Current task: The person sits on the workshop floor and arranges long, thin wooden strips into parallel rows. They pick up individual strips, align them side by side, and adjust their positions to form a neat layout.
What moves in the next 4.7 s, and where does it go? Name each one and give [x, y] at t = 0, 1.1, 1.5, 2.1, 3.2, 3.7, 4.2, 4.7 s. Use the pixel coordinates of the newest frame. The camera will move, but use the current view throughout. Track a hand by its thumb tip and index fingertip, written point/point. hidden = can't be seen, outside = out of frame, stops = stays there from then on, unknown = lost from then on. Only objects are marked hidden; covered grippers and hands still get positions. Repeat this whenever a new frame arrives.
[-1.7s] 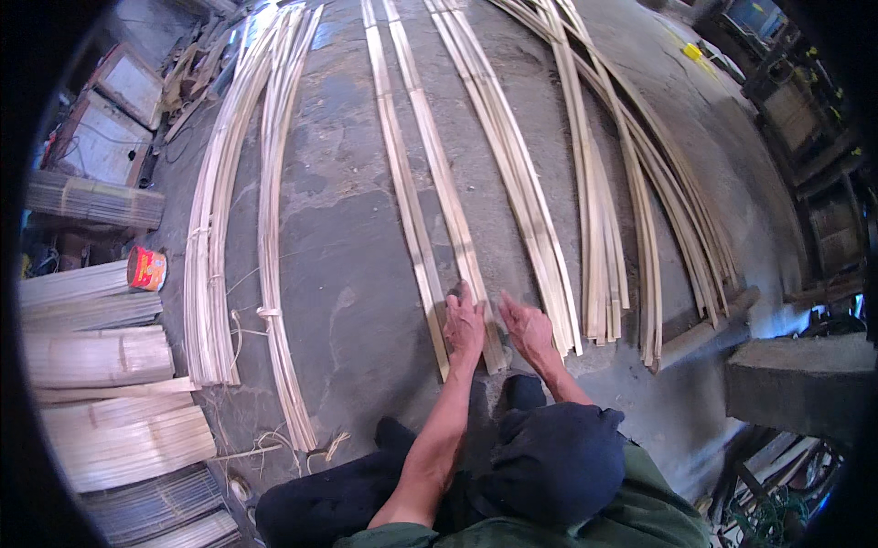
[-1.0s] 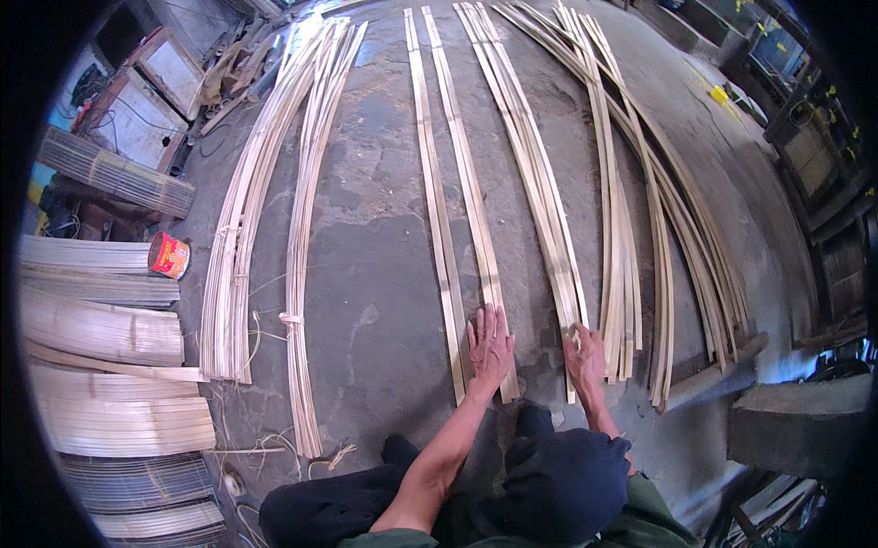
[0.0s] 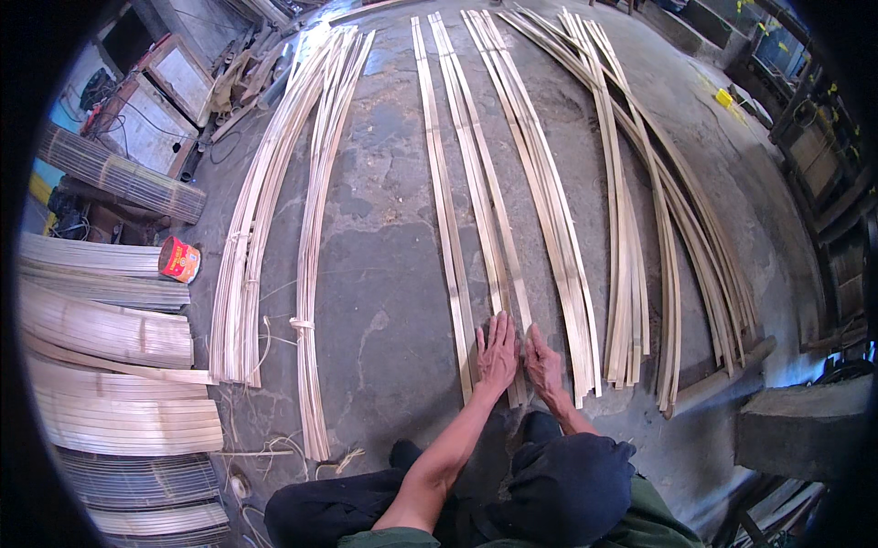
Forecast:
long thin wooden strip: [498, 199] [500, 199] [499, 199] [496, 195] [453, 195] [423, 202] stops
left hand: [518, 343]/[511, 318] [515, 344]/[511, 315] [514, 343]/[507, 316] [507, 336]/[497, 314] [465, 327]/[455, 315] [446, 304]/[445, 308] [449, 314]/[447, 316] [451, 320]/[446, 314]
right hand: [530, 342]/[537, 323] [526, 342]/[531, 325] [529, 342]/[536, 323] [526, 343]/[533, 322] [488, 341]/[491, 322] [470, 341]/[476, 322] [468, 355]/[473, 338] [464, 364]/[467, 341]

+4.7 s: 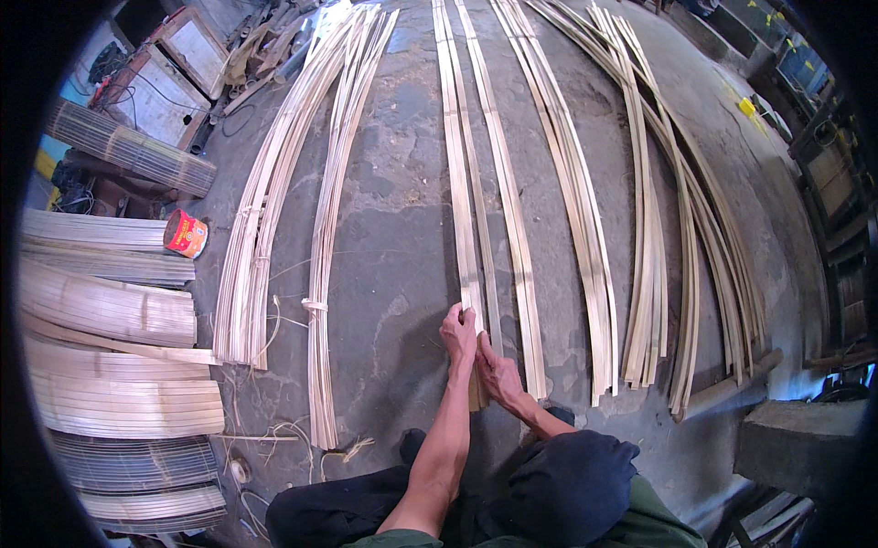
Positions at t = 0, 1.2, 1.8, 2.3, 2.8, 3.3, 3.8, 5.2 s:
long thin wooden strip: hidden hidden hidden [587, 189] [544, 182] [524, 184] [520, 176] [488, 184]
left hand: [470, 308]/[465, 303] [476, 315]/[459, 298] [500, 313]/[481, 296] [539, 341]/[528, 311] [535, 336]/[530, 309] [533, 335]/[529, 310] [519, 323]/[512, 301] [495, 305]/[485, 291]
right hand: [481, 355]/[486, 331] [487, 368]/[496, 337] [564, 343]/[575, 325] [593, 358]/[605, 338] [560, 347]/[572, 330] [543, 354]/[554, 337] [537, 352]/[548, 332] [505, 362]/[513, 340]

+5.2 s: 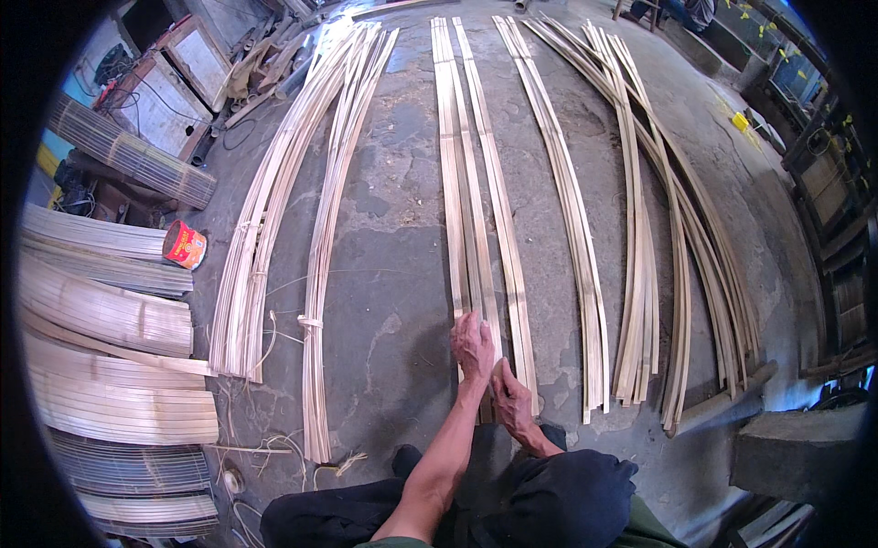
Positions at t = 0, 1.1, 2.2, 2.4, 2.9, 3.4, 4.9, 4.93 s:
long thin wooden strip: [477, 205] [480, 203] [437, 207] stops
long thin wooden strip: hidden hidden hidden hidden [576, 212] [547, 209] [517, 214] [517, 214]
left hand: [484, 325]/[474, 311] [502, 314]/[483, 301] [448, 329]/[435, 314] [450, 331]/[433, 317] [512, 339]/[497, 312] [531, 355]/[521, 325] [519, 348]/[513, 319] [519, 349]/[514, 320]
right hand: [494, 380]/[502, 359] [502, 380]/[506, 354] [572, 357]/[579, 342] [580, 359]/[595, 341] [587, 359]/[598, 341] [557, 367]/[571, 348] [534, 362]/[539, 346] [536, 362]/[540, 345]

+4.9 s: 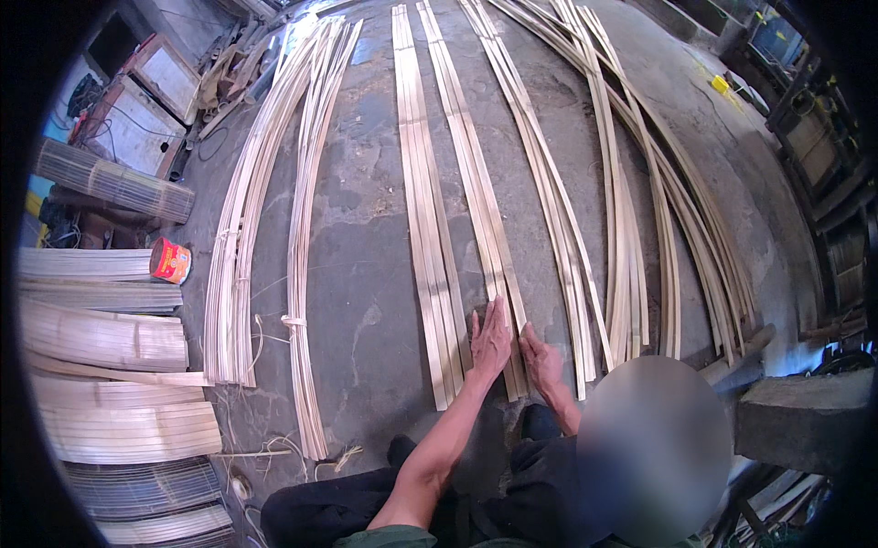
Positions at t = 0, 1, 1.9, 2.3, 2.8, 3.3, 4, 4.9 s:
long thin wooden strip: [491, 192] [441, 188] [439, 196] [429, 191] [396, 188] [392, 200] [396, 202] [398, 193]
left hand: [505, 328]/[497, 299] [471, 310]/[459, 296] [461, 316]/[445, 300] [472, 302]/[458, 298] [427, 289]/[413, 283] [419, 310]/[405, 303] [419, 308]/[402, 301] [459, 311]/[440, 290]
right hand: [523, 341]/[526, 324] [477, 352]/[480, 328] [479, 358]/[478, 336] [477, 357]/[477, 334] [496, 363]/[492, 348] [496, 364]/[493, 353] [556, 341]/[553, 332] [598, 331]/[606, 323]

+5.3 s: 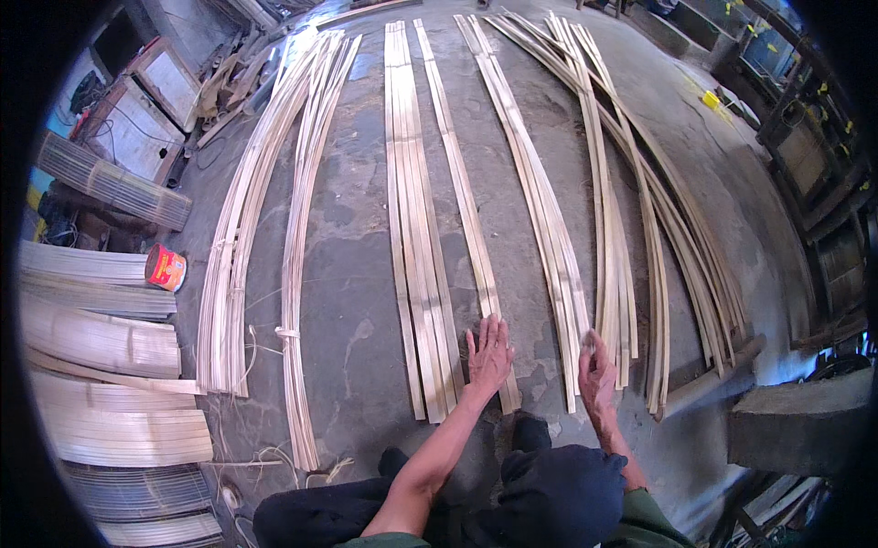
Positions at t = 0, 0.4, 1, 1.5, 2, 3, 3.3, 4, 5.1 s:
long thin wooden strip: [546, 195] [493, 201] [485, 206] [478, 205] [466, 205] [457, 213] [444, 208] [440, 210] [441, 224]
left hand: [512, 349]/[500, 320] [511, 347]/[502, 320] [506, 345]/[500, 319] [502, 345]/[497, 321] [491, 312]/[476, 298] [482, 318]/[467, 300] [468, 318]/[454, 303] [464, 321]/[447, 306] [417, 327]/[405, 319]
right hand: [584, 351]/[592, 335] [523, 346]/[530, 328] [513, 340]/[518, 324] [510, 348]/[517, 328] [489, 346]/[495, 328] [487, 356]/[485, 334] [473, 357]/[466, 337] [475, 358]/[473, 337] [467, 355]/[472, 332]

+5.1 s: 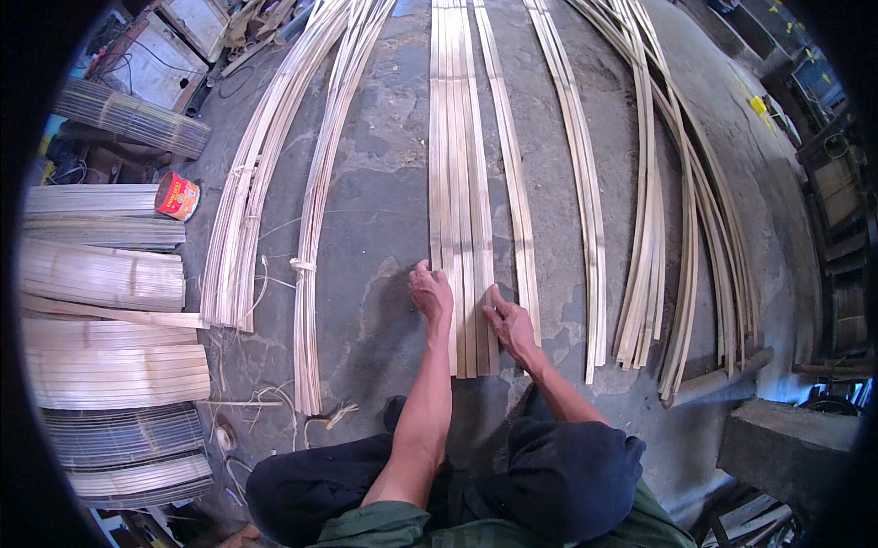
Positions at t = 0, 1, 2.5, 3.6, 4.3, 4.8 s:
long thin wooden strip: [481, 167] [401, 148] [406, 156] [406, 156] [406, 156] [431, 130]
long thin wooden strip: [519, 167] [519, 167] [519, 167] [519, 167] [530, 153] [544, 154]
left hand: [438, 273]/[426, 264] [417, 252]/[418, 255] [442, 261]/[431, 247] [435, 253]/[433, 253] [436, 264]/[414, 254] [403, 272]/[394, 267]
right hand: [488, 309]/[495, 285] [459, 291]/[469, 268] [475, 322]/[475, 304] [470, 330]/[474, 302] [533, 319]/[547, 296] [554, 317]/[564, 297]

